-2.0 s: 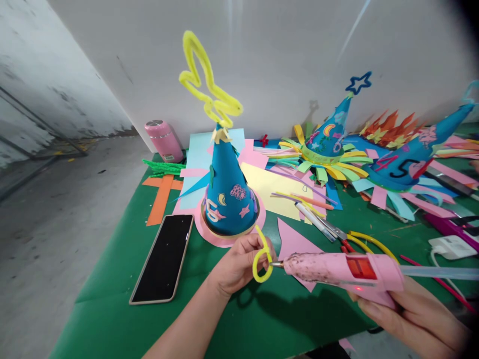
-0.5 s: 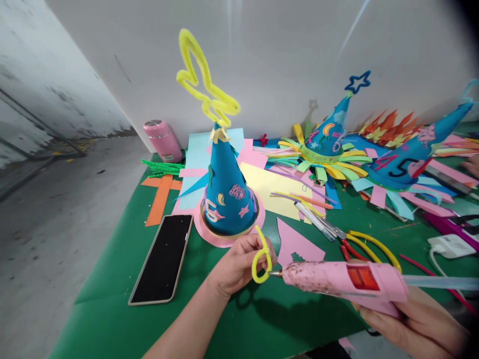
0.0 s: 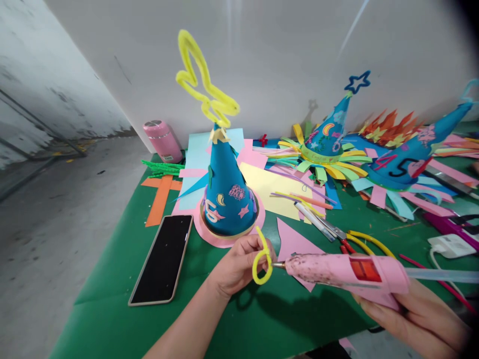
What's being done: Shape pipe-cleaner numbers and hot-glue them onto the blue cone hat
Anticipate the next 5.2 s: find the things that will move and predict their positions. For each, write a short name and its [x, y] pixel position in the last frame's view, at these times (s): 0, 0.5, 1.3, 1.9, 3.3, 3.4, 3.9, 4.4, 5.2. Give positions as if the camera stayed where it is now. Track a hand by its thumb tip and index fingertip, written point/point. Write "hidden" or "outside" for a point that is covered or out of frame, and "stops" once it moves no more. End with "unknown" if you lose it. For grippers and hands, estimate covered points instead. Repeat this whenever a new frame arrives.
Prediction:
yellow pipe-cleaner number 6: [262, 260] [265, 265] [273, 257] [275, 255] [240, 225] [241, 226] [238, 224] [235, 220] [235, 221]
pink hot glue gun: hidden [348, 266] [382, 199] [355, 203] [361, 216] stops
left hand: [267, 255]/[267, 260] [269, 258]/[272, 261] [276, 250]/[273, 255] [277, 252]/[272, 257] [233, 235]/[236, 239] [232, 235]/[235, 239] [230, 233]/[233, 238] [228, 231]/[229, 232] [227, 228]/[228, 233]

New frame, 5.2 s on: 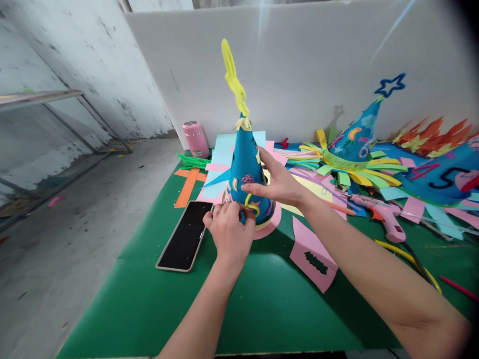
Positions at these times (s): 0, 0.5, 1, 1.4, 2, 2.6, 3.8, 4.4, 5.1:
left hand: [243, 212]/[244, 217] [244, 212]/[245, 216] [243, 213]/[245, 219] [242, 215]/[244, 220] [242, 214]/[244, 219] [248, 221]/[215, 190] [248, 216]/[219, 184] [249, 217]/[219, 185] [242, 212]/[218, 179]
right hand: [243, 189]/[241, 149] [248, 194]/[241, 149] [249, 190]/[242, 148] [249, 187]/[243, 149] [249, 202]/[248, 145] [249, 202]/[252, 145] [250, 199]/[253, 145] [247, 207]/[258, 149] [253, 221]/[268, 176]

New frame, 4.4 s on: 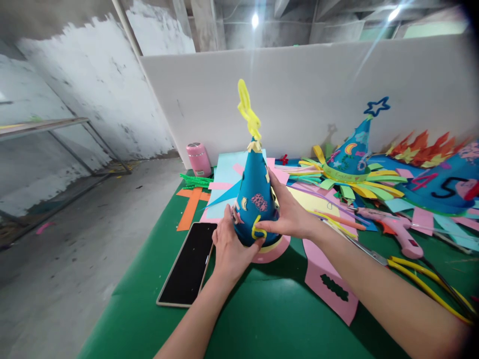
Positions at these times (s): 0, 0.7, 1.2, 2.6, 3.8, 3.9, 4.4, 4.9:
yellow pipe-cleaner number 6: [258, 229] [260, 230] [263, 228] [263, 228] [263, 226] [263, 227] [261, 227] [271, 230]
blue cone hat with yellow topper and pink brim: [257, 198] [256, 199] [258, 196] [258, 197] [258, 197] [258, 197] [257, 200] [266, 204]
left hand: [260, 237]/[227, 204] [253, 233]/[228, 199] [256, 227]/[234, 199] [257, 227]/[235, 199] [257, 227]/[233, 200] [257, 228]/[234, 199] [257, 237]/[225, 205] [278, 177]/[261, 164]
right hand: [259, 227]/[267, 168] [266, 242]/[277, 193] [268, 237]/[278, 191] [264, 238]/[279, 190] [264, 234]/[278, 192] [266, 231]/[279, 191] [332, 192]/[336, 169] [362, 215]/[378, 193]

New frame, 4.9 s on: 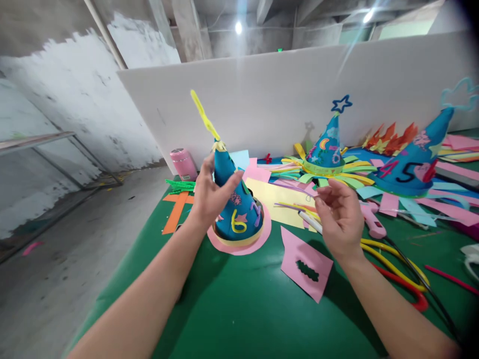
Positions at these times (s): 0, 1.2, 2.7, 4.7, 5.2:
yellow pipe-cleaner number 6: [238, 223] [239, 208] [243, 210] [239, 213] [239, 213]
blue cone hat with yellow topper and pink brim: [234, 200] [233, 188] [235, 185] [228, 192] [228, 192]
pale yellow paper sheet: [281, 204] [281, 204] [263, 181] [255, 172] [255, 172]
left hand: [241, 175]/[228, 165] [242, 164]/[226, 155] [235, 170]/[225, 160] [296, 295]/[300, 268] [224, 243]/[231, 242]
right hand: [318, 203]/[330, 182] [290, 188]/[287, 180] [259, 163]/[255, 155] unknown

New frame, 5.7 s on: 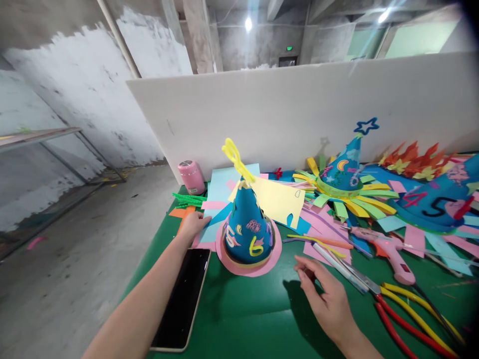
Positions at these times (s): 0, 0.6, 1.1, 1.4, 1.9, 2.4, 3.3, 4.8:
light blue paper sheet: [223, 193] [218, 189] [215, 188] [214, 189] [215, 190] [212, 189] hidden [358, 347]
left hand: [209, 215]/[206, 216] [198, 197]/[199, 204] [194, 198]/[196, 203] [192, 198]/[194, 200] [192, 200]/[195, 200] [188, 185]/[189, 189] unknown
right hand: [304, 275]/[296, 262] [299, 277]/[292, 262] [295, 278]/[288, 263] [294, 277]/[286, 262] [295, 276]/[288, 261] [295, 277]/[287, 262] [307, 278]/[299, 258] [372, 293]/[362, 284]

